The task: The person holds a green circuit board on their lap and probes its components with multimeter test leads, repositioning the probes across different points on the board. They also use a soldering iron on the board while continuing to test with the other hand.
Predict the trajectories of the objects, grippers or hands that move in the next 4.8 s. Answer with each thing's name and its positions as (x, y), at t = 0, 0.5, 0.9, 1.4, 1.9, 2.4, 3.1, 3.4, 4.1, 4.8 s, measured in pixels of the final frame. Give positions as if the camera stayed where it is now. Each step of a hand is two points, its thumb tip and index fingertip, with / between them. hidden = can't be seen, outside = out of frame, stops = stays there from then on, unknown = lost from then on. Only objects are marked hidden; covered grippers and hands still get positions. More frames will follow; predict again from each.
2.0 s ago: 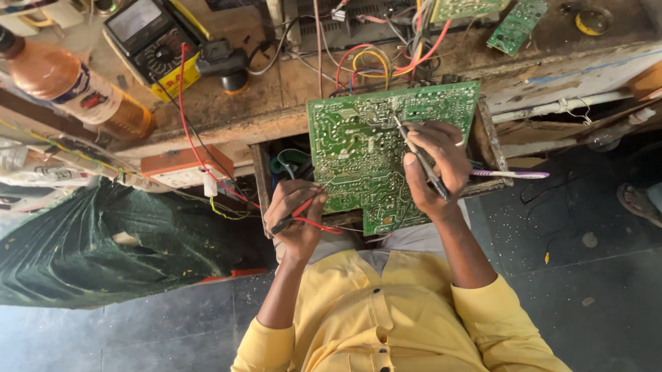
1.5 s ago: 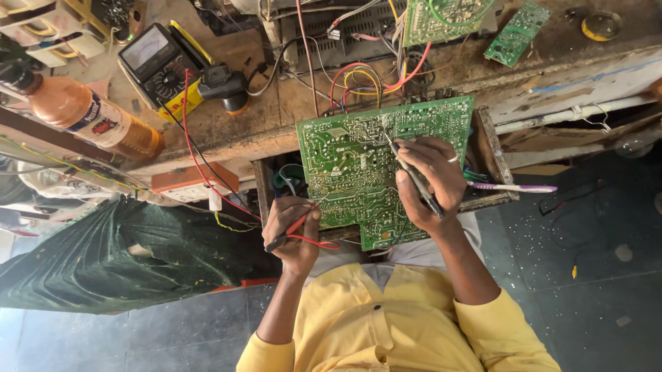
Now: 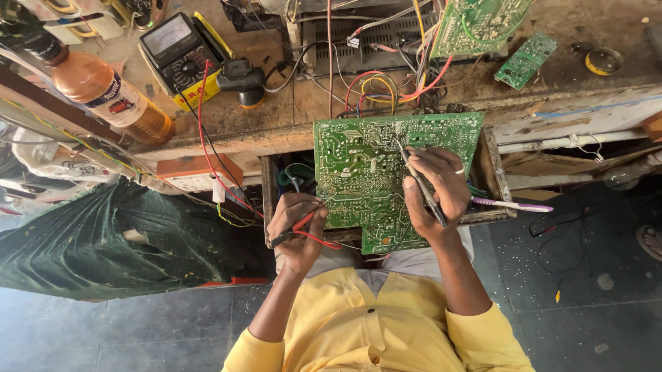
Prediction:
large green circuit board: (395, 179) (395, 179) (395, 179) (401, 180) (409, 173) (387, 182) (384, 189) (382, 189) (394, 198) (382, 200)
red multimeter probe: (297, 227) (295, 227) (299, 225) (297, 221) (273, 215) (246, 215) (244, 222) (242, 224) (262, 240) (259, 225)
black and white multimeter probe: (423, 186) (419, 186) (423, 186) (509, 189) (489, 215) (439, 242) (446, 253) (449, 249) (474, 261) (463, 253)
left hand: (324, 207)/(314, 205) (322, 207)/(313, 207) (325, 205)/(316, 205) (325, 203)/(315, 199) (294, 199)/(289, 193) (258, 202)/(258, 201) (256, 210)/(257, 212) (257, 212)/(255, 214) (281, 220)/(270, 217) (275, 206)/(263, 195)
right hand: (408, 176)/(413, 159) (407, 177)/(410, 160) (409, 176)/(414, 159) (508, 170)/(531, 138) (460, 189)/(488, 163) (412, 213)/(433, 187) (419, 223)/(439, 201) (421, 220)/(440, 197) (440, 232)/(472, 203) (435, 231)/(468, 195)

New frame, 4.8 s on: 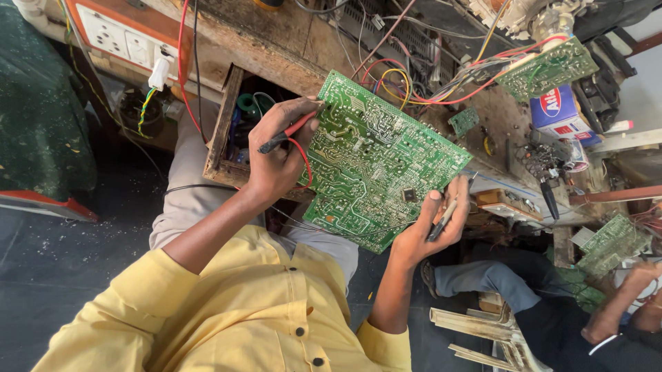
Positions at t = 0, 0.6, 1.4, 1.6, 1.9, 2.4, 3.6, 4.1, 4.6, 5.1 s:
red multimeter probe: (289, 131) (291, 139) (305, 148) (327, 151) (338, 141) (338, 138) stops
black and white multimeter probe: (447, 214) (450, 193) (438, 169) (440, 170) (437, 170) (427, 175) (395, 182) (392, 176) stops
left hand: (315, 121)/(314, 105) (316, 131)/(317, 114) (329, 137)/(330, 123) (352, 146)/(356, 132) (364, 142)/(368, 125) (364, 139)/(371, 123) (362, 139)/(370, 119) stops
right hand: (436, 194)/(465, 177) (438, 179)/(462, 163) (427, 156)/(445, 138) (428, 156)/(445, 139) (426, 156)/(444, 140) (417, 157)/(424, 145) (382, 162)/(386, 147) stops

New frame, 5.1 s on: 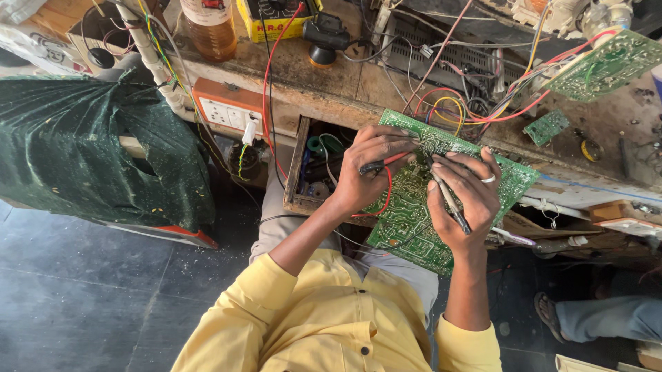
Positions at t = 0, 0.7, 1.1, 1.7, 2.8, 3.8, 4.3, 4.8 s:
left hand: (413, 161)/(414, 142) (410, 163)/(412, 146) (405, 161)/(404, 153) (405, 161)/(404, 151) (407, 161)/(405, 148) (405, 163)/(403, 151) (407, 160)/(406, 150) (409, 160)/(409, 149)

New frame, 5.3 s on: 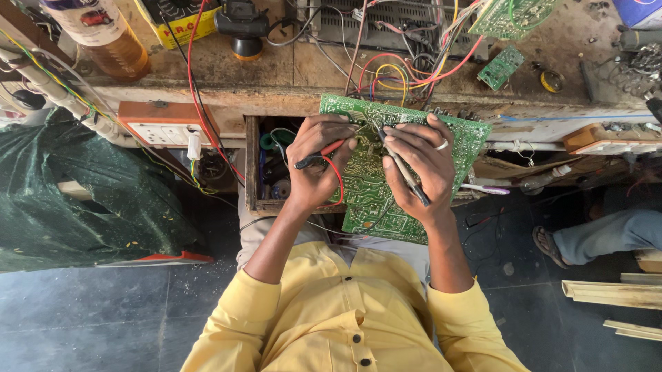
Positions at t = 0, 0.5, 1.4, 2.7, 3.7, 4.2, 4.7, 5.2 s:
black and white multimeter probe: (401, 167) (416, 179) stops
right hand: (386, 156)/(388, 140) (400, 162)/(403, 146) (396, 164)/(398, 149) (389, 167)/(391, 151) (392, 164)/(393, 150) (393, 172)/(394, 157) (396, 168)/(399, 154) (397, 166)/(399, 153)

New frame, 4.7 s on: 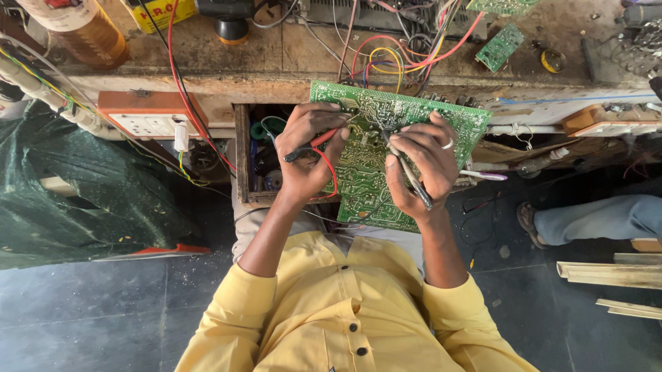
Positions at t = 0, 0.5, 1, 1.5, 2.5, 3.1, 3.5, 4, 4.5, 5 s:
red multimeter probe: (313, 144) (315, 141) (316, 142) (317, 140) (334, 152) (337, 153) (331, 145) (337, 147) stops
left hand: (346, 130)/(343, 121) (350, 130)/(344, 118) (351, 132)/(346, 118) (351, 130)/(346, 117) (361, 141)/(367, 122) (361, 142)/(369, 123) (358, 135)/(364, 112) stops

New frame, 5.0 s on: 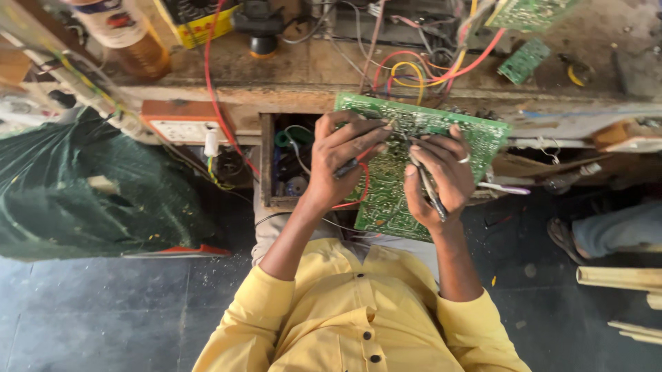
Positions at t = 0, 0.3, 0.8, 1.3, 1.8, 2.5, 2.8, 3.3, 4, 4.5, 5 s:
black and white multimeter probe: (426, 181) (436, 186) (431, 185) (430, 183) (427, 181) (431, 180) (435, 177) (428, 169) stops
left hand: (380, 149)/(387, 130) (381, 149)/(389, 128) (382, 148)/(389, 128) (380, 149)/(389, 127) (379, 149)/(388, 126) (380, 150)/(389, 128) (383, 156)/(395, 137) (386, 158)/(398, 141) stops
right hand: (411, 163)/(415, 149) (420, 164)/(424, 148) (416, 163)/(419, 148) (415, 162)/(419, 148) (413, 159)/(416, 144) (415, 160)/(418, 146) (422, 160)/(429, 147) (412, 153)/(421, 142) stops

